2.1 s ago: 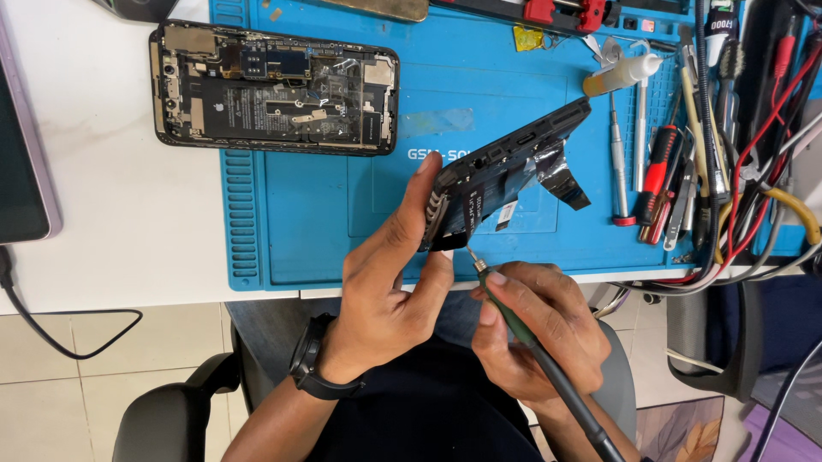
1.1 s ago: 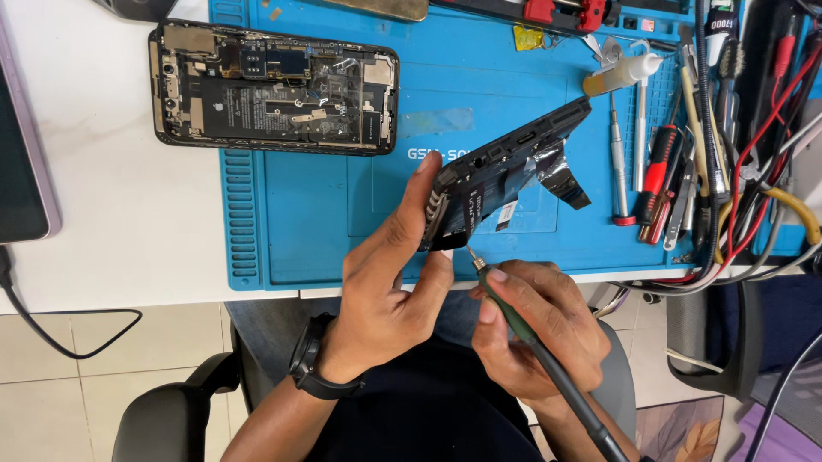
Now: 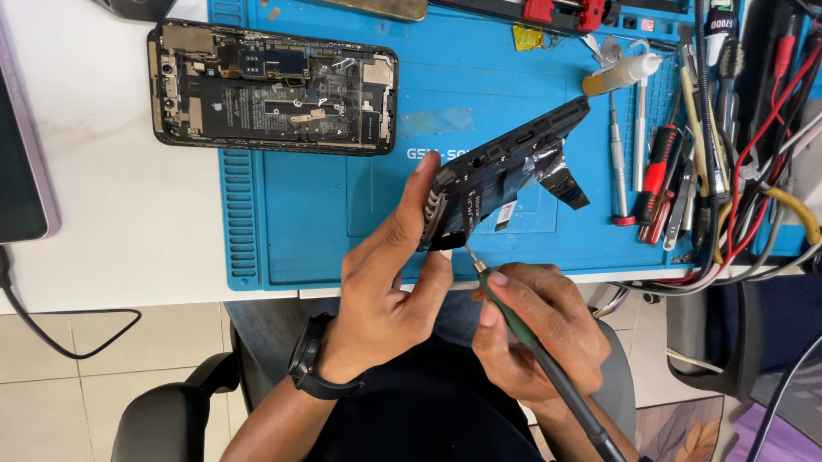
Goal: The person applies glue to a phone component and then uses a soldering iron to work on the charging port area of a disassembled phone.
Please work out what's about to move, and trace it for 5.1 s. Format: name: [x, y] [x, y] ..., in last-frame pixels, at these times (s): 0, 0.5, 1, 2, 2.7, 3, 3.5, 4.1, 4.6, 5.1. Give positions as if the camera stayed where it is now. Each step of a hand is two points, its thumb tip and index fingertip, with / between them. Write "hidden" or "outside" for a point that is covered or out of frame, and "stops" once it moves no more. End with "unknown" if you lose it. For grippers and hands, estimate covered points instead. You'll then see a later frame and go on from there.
soldering iron with green grip: [541, 355] [534, 356] [534, 356] [533, 357] [566, 351] [560, 351] [553, 353] [535, 355] [536, 355] [542, 355]
right hand: [490, 307]/[496, 278] [483, 308]/[489, 282] [484, 308]/[491, 283] [486, 306]/[489, 283] [511, 297]/[520, 276] [504, 292]/[515, 271] [496, 293]/[508, 272] [490, 299]/[502, 278] [490, 296]/[503, 276] [497, 303]/[510, 282]

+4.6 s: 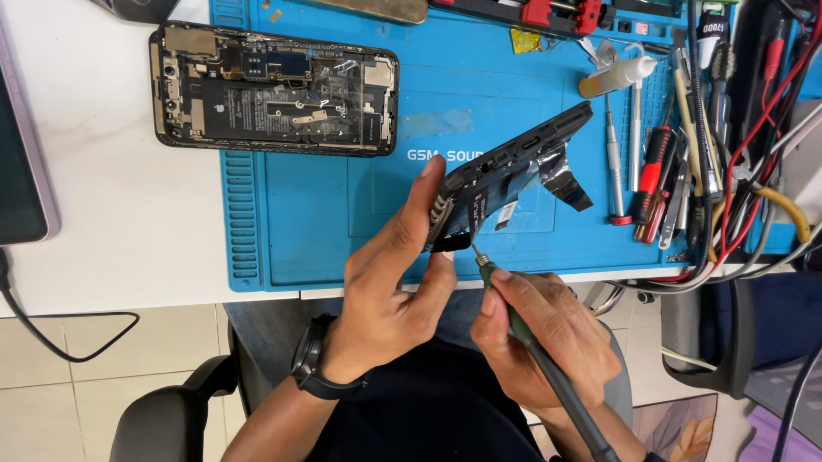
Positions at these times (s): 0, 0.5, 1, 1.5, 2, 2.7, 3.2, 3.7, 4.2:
soldering iron with green grip: [537, 352] [543, 353] [572, 351] [568, 346] [562, 346] [562, 347] [547, 350] [538, 351] [536, 352]
right hand: [491, 294]/[503, 274] [498, 301]/[510, 280] [508, 292]/[517, 272] [506, 285]/[518, 272] [502, 287]/[513, 271] [504, 290]/[512, 273] [501, 304]/[510, 279] [491, 300]/[502, 277] [488, 303]/[500, 278]

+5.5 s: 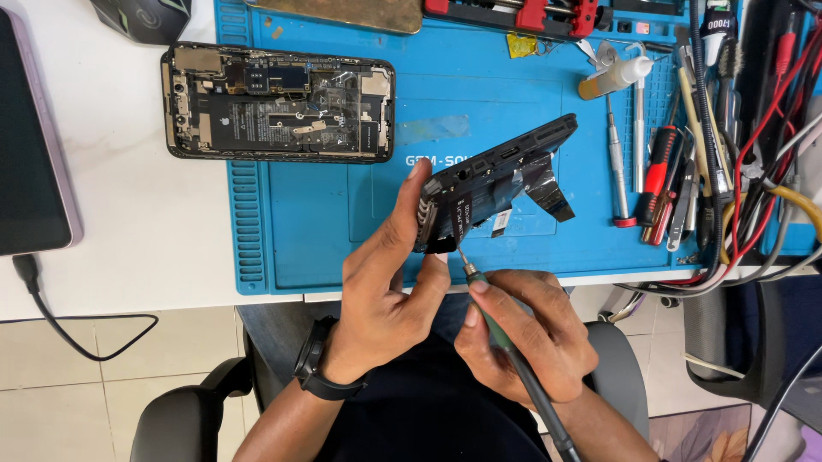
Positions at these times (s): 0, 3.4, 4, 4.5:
opened black phone with exposed board and loose flex cables: [484, 184] [468, 273] [542, 236] [525, 340]
left hand: [437, 248]/[415, 178] [443, 339]/[393, 199] [394, 334]/[515, 239] [517, 354]/[488, 243]

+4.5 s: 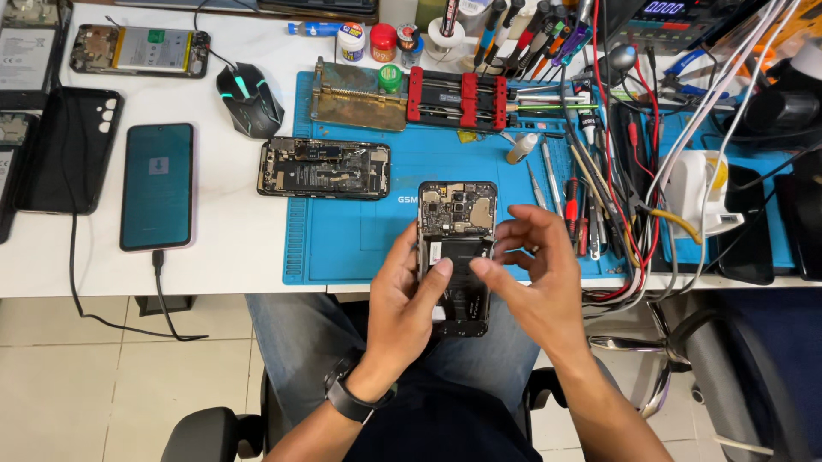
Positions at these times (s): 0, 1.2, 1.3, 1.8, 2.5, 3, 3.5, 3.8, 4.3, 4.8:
opened black phone with exposed board and loose flex cables: [456, 258] [454, 269] [454, 269] [448, 276] [448, 285] [445, 287] [454, 283] stops
left hand: [448, 259]/[431, 207] [454, 265]/[434, 234] [453, 265]/[434, 234] [448, 272]/[428, 229] [449, 280]/[425, 225] [446, 280]/[416, 220] [465, 299]/[424, 223] [466, 299]/[427, 227] stops
right hand: [477, 260]/[516, 209] [480, 262]/[477, 249] [479, 263]/[476, 251] [475, 275]/[473, 262] [472, 282]/[474, 268] [467, 288]/[467, 253] [477, 280]/[477, 261] stops

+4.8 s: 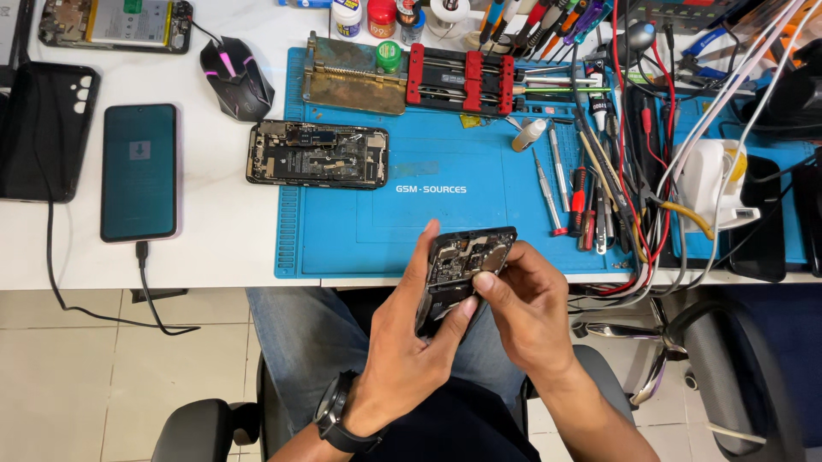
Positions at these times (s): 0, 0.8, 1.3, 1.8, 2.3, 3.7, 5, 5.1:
opened black phone with exposed board and loose flex cables: [460, 281] [469, 286] [476, 299] [480, 306] [483, 318] [481, 308] [462, 296] [463, 298]
left hand: [470, 304]/[430, 224] [443, 294]/[433, 239] [442, 311]/[429, 269] [444, 318]/[435, 275] [441, 329]/[449, 291] [443, 320]/[453, 292] [435, 306]/[433, 268] [435, 309]/[435, 271]
right hand: [482, 277]/[483, 262] [484, 287]/[489, 271] [481, 309]/[496, 297] [484, 317]/[501, 301] [481, 328]/[492, 304] [483, 319]/[495, 300] [461, 302]/[471, 270] [461, 301]/[472, 274]

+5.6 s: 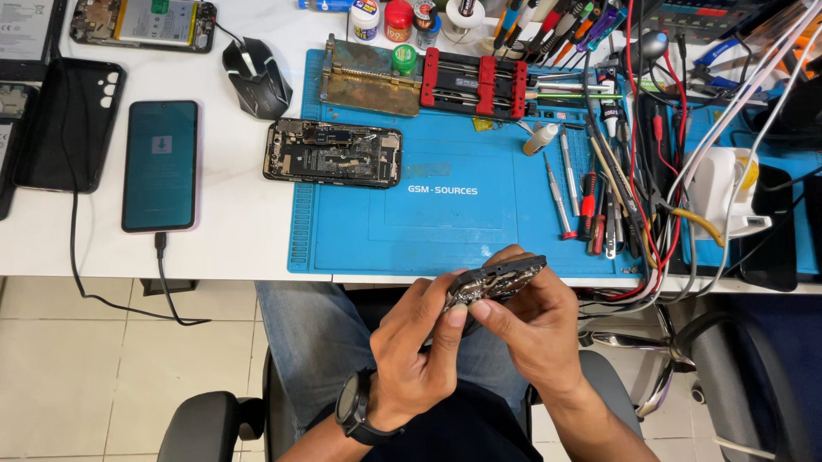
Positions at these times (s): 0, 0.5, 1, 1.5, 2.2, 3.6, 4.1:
opened black phone with exposed board and loose flex cables: [484, 293] [486, 295] [471, 289] [429, 237] [437, 230] [452, 224] [461, 232]
left hand: [457, 312]/[459, 275] [455, 314]/[457, 279] [449, 303]/[445, 267] [406, 248]/[376, 216] [433, 260]/[385, 212] [417, 223]/[436, 241] [424, 242]/[436, 257]
right hand: [475, 301]/[487, 286] [474, 305]/[482, 289] [464, 289]/[471, 272] [445, 286]/[477, 192] [462, 277]/[457, 171] [464, 237]/[455, 239] [463, 254]/[452, 255]

